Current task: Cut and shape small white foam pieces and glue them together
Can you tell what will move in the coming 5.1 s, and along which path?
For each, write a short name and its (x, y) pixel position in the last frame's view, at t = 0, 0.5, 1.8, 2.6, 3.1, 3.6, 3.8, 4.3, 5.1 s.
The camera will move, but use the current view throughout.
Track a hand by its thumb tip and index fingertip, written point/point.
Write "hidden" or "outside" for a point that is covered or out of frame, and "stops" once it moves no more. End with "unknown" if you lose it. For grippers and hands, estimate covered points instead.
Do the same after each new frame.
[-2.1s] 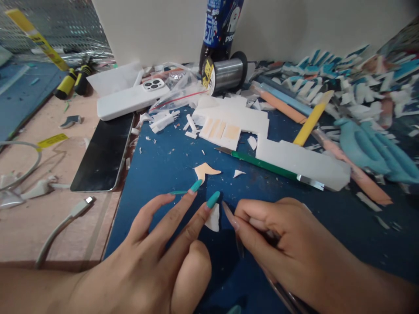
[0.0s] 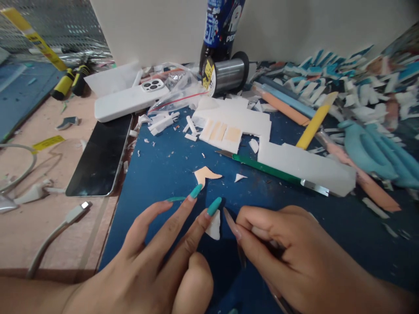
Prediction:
left hand: (181, 269)/(188, 261) (194, 282)/(191, 260) (219, 303)/(193, 260) (202, 289)/(190, 266) (207, 290)/(189, 268) (212, 293)/(190, 265) (205, 284)/(190, 263) (214, 292)/(193, 264) (193, 287)/(188, 270)

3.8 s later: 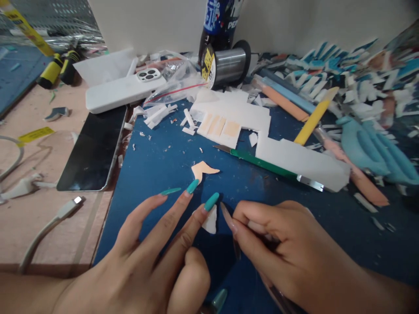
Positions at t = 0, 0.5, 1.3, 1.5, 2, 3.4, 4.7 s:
white foam fish-head piece with a black dot: (211, 221) (211, 221) (211, 222) (211, 222) (210, 222) (207, 221) (198, 220)
left hand: (201, 276)/(187, 257) (209, 284)/(190, 257) (189, 278)/(184, 263) (191, 283)/(183, 265) (189, 272)/(184, 265) (188, 238)/(195, 231) (183, 240)/(187, 212)
right hand: (227, 220)/(267, 250) (228, 219)/(267, 247) (227, 217)/(269, 245) (228, 217)/(269, 247) (228, 217)/(271, 245) (223, 221)/(252, 256) (232, 244)/(237, 223)

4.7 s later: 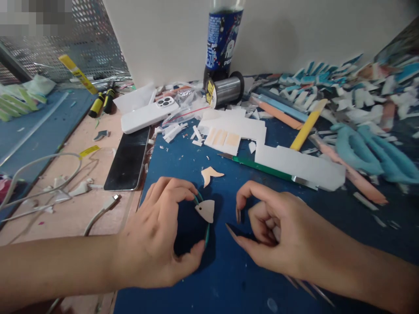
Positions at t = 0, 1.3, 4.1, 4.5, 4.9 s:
white foam fish-head piece with a black dot: (206, 210) (205, 198) (219, 172) (219, 172) (220, 179)
left hand: (195, 227)/(198, 202) (194, 214)/(191, 197) (193, 220)/(195, 202) (195, 215)/(194, 191) (194, 219)/(196, 195)
right hand: (236, 232)/(238, 215) (247, 210)/(242, 195) (259, 183)/(257, 185) (251, 197)/(255, 169) (251, 203)/(251, 178)

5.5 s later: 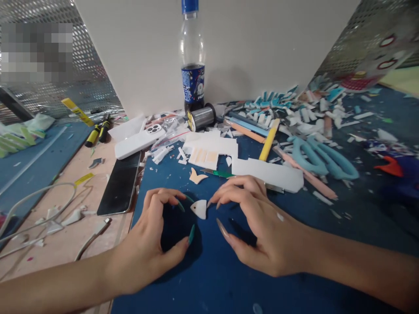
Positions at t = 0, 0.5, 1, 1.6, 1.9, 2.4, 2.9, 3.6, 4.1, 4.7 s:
notched white foam sheet with peach stripes: (230, 154) (230, 154) (230, 154) (230, 154) (230, 154) (230, 154) (235, 154) (239, 142) (239, 145) (241, 147)
small peach-colored foam strip: (194, 155) (194, 155) (194, 155) (194, 155) (194, 155) (194, 155) (198, 155) (194, 146) (193, 153) (191, 151)
left hand: (179, 231)/(179, 208) (154, 254)/(171, 276) (298, 308)/(276, 199) (201, 174)/(185, 171) (198, 184)/(193, 175) (195, 162)/(185, 159) (190, 147)/(189, 142) (190, 144)/(191, 144) (192, 148)/(194, 144) (191, 139)/(186, 158)
right hand: (228, 227)/(220, 208) (228, 219)/(243, 229) (234, 231)/(250, 242) (236, 199)/(253, 219) (232, 199)/(253, 220) (244, 185)/(246, 193) (240, 164)/(251, 144) (245, 163)/(255, 159) (244, 168)/(251, 165) (234, 185)/(252, 164)

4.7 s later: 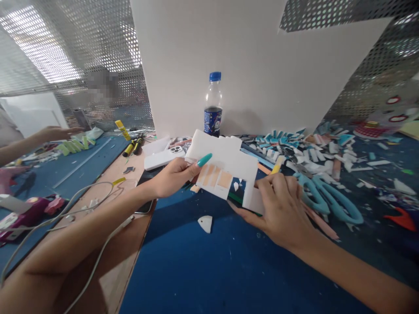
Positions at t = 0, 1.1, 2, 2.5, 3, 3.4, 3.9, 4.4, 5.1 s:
notched white foam sheet with peach stripes: (245, 176) (239, 172) (246, 166) (244, 169) (240, 173) (240, 173) (248, 165) (244, 182) (244, 182)
small peach-colored foam strip: (204, 174) (201, 173) (210, 162) (208, 165) (202, 171) (199, 174) (201, 171) (224, 198) (230, 207)
left hand: (205, 166)/(199, 178) (195, 164)/(190, 174) (201, 173)/(202, 169) (203, 175)/(213, 172) (206, 166)/(209, 163) (204, 170)/(209, 168) (203, 176)/(198, 184) (221, 197)/(225, 192) (225, 202)/(216, 215)
right hand: (235, 206)/(254, 193) (237, 201)/(248, 182) (241, 193)/(257, 181) (241, 194)/(255, 182) (238, 199)/(250, 184) (240, 200)/(249, 184) (244, 192)/(258, 174) (248, 189)/(246, 196) (236, 204)/(226, 219)

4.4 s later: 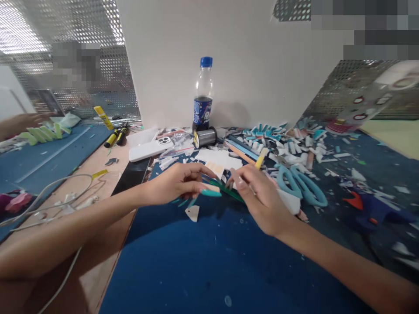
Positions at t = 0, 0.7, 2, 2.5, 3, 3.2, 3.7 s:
small peach-colored foam strip: (211, 188) (217, 195) (214, 193) (216, 202) (219, 201) (218, 205) (217, 207)
left hand: (208, 186)/(212, 182) (212, 190)/(203, 204) (215, 213)/(207, 183) (218, 210)/(202, 203) (223, 208)/(212, 196) (219, 207)/(207, 211) (214, 203)/(208, 211)
right hand: (234, 178)/(232, 185) (223, 192)/(213, 207) (220, 193)/(223, 214) (227, 195)/(231, 216) (222, 195)/(232, 214) (221, 198)/(236, 219) (220, 201)/(235, 222)

